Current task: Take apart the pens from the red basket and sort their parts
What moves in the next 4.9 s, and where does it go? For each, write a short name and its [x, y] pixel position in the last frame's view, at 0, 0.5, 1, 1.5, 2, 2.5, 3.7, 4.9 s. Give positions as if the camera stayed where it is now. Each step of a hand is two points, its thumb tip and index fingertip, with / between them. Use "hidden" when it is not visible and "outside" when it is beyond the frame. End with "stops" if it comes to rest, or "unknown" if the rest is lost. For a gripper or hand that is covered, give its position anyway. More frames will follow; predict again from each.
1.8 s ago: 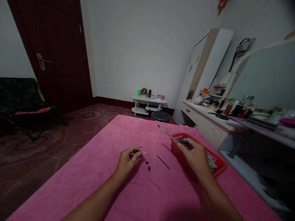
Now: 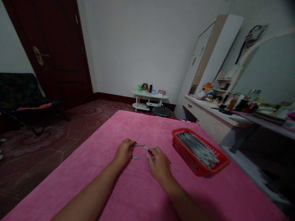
clear pen barrel: [136, 145] [136, 146] [137, 147] [139, 149] [139, 151] [141, 151] [132, 142] [141, 150]
thin ink refill: hidden hidden [163, 154] [157, 155] [155, 155] [150, 153] hidden hidden
small black end plug: [148, 157] [148, 157] [148, 157] [148, 157] [148, 157] [148, 157] [148, 157] [153, 152]
clear pen tip cone: [146, 148] [146, 148] [146, 148] [146, 148] [146, 148] [146, 148] [154, 154] hidden
left hand: [133, 146]/[137, 143] [133, 147]/[137, 146] [135, 147]/[138, 147] [137, 149]/[141, 150] [138, 150]/[142, 150] [138, 151]/[142, 151] [132, 143]/[135, 142] [138, 150]/[143, 149]
right hand: [149, 155]/[148, 153] [158, 152]/[159, 150] [166, 155]/[165, 155] [160, 156]/[159, 158] [160, 156]/[158, 158] [154, 154]/[152, 153] [157, 154]/[154, 154] [154, 154]/[153, 153]

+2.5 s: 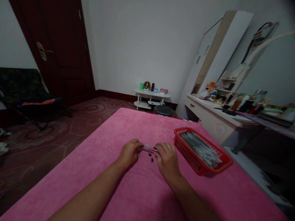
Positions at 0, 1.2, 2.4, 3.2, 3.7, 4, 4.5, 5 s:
clear pen barrel: [143, 149] [135, 139] [144, 147] [145, 150] stops
small black end plug: [150, 155] [150, 155] [155, 150] stops
clear pen tip cone: [148, 145] [156, 152] hidden hidden hidden hidden hidden hidden
left hand: [140, 148]/[144, 149] [134, 141]/[137, 139] [140, 148]/[145, 147] [142, 150]/[146, 151] stops

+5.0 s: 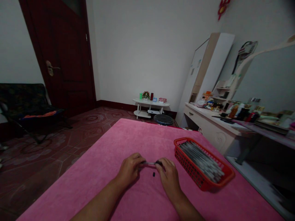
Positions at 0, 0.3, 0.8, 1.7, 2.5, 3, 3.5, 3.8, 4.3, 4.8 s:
clear pen barrel: [146, 163] [146, 163] [147, 165] [141, 156] [143, 158] [142, 158] [142, 157] [142, 158] [145, 161] [130, 150]
small black end plug: [156, 163] [156, 164] [156, 165] [150, 154] [152, 157] [152, 157] [151, 156] [152, 157] [155, 161] [120, 145]
clear pen tip cone: hidden hidden hidden [157, 164] hidden hidden [160, 166] [161, 164] [162, 162] [158, 161]
left hand: [141, 164]/[147, 166] [141, 164]/[147, 166] [142, 165]/[146, 167] [139, 158]/[142, 157] [140, 161]/[144, 161] [140, 161]/[144, 160] [138, 161]/[144, 160] [140, 161]/[144, 161] [141, 164]/[146, 164] [137, 151]/[132, 149]
right hand: [158, 164]/[156, 166] [158, 164]/[156, 165] [158, 164]/[157, 168] [162, 164]/[160, 161] [164, 163]/[159, 160] [156, 169]/[153, 168] [161, 166]/[159, 162] [162, 166]/[161, 165] [164, 159]/[164, 160] [160, 161]/[161, 161]

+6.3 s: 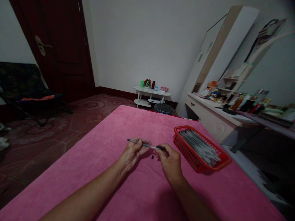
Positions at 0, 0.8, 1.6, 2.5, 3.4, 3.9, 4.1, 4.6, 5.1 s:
small black pen part: [153, 157] [153, 157] [153, 157] [153, 157] [153, 157] [153, 154] [152, 153] [154, 152] [155, 152]
small clear pen cap: [138, 152] [138, 152] [138, 152] [138, 152] [137, 152] [147, 150] [150, 152] [145, 141] [152, 151]
left hand: [143, 140]/[142, 142] [147, 145]/[146, 146] [144, 140]/[144, 142] [140, 141]/[141, 142] [138, 155]/[141, 152] [149, 150]/[149, 150] [153, 154]/[151, 152] [146, 144]/[144, 143] [151, 151]/[149, 149]
right hand: [156, 149]/[156, 150] [158, 151]/[159, 154] [155, 150]/[155, 155] [209, 139]/[213, 143] [156, 160]/[149, 156] [154, 157]/[151, 156] [153, 156]/[151, 156] [154, 154]/[153, 154] [155, 153]/[155, 154]

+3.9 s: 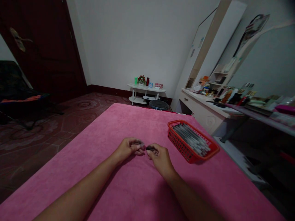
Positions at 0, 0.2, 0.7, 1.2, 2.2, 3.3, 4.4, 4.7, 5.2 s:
small black pen part: [147, 149] [146, 149] [148, 148] [149, 147] hidden [170, 160] stops
small clear pen cap: [142, 145] [144, 147] [139, 137] [146, 146] hidden [173, 155] stops
bunch of gray pens: hidden hidden hidden hidden hidden hidden [189, 134] [189, 133] [158, 132]
left hand: [144, 146]/[144, 146] [147, 149]/[146, 148] [140, 140]/[139, 139] [145, 146]/[143, 145] [149, 157]/[150, 158] [146, 147]/[146, 150] [146, 147]/[147, 150] [147, 147]/[147, 151] [135, 134]/[137, 132]
right hand: [149, 152]/[146, 151] [148, 151]/[146, 151] [149, 149]/[148, 149] [149, 148]/[150, 149] [173, 154]/[173, 153] [189, 133]/[192, 130] [189, 138]/[189, 135] [189, 138]/[189, 136] unknown

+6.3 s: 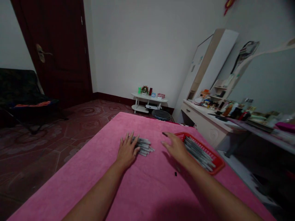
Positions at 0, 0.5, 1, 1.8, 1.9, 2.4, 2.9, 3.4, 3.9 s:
bunch of gray pens: hidden [194, 150] [193, 150] [197, 137] [186, 130] [142, 135] stops
left hand: [139, 148]/[139, 137] [139, 146]/[138, 138] [138, 146]/[137, 138] [138, 145]/[137, 139] [138, 145]/[137, 138] [138, 145]/[136, 137] [140, 148]/[139, 137] [138, 146]/[138, 137] [127, 139]/[127, 134]
right hand: [163, 142]/[163, 133] [190, 154]/[193, 150] [189, 156]/[190, 149] [194, 142]/[193, 139] [184, 139]/[182, 135] [146, 138]/[143, 134] [139, 137]/[139, 131] [144, 135]/[145, 131] [192, 163]/[194, 151]

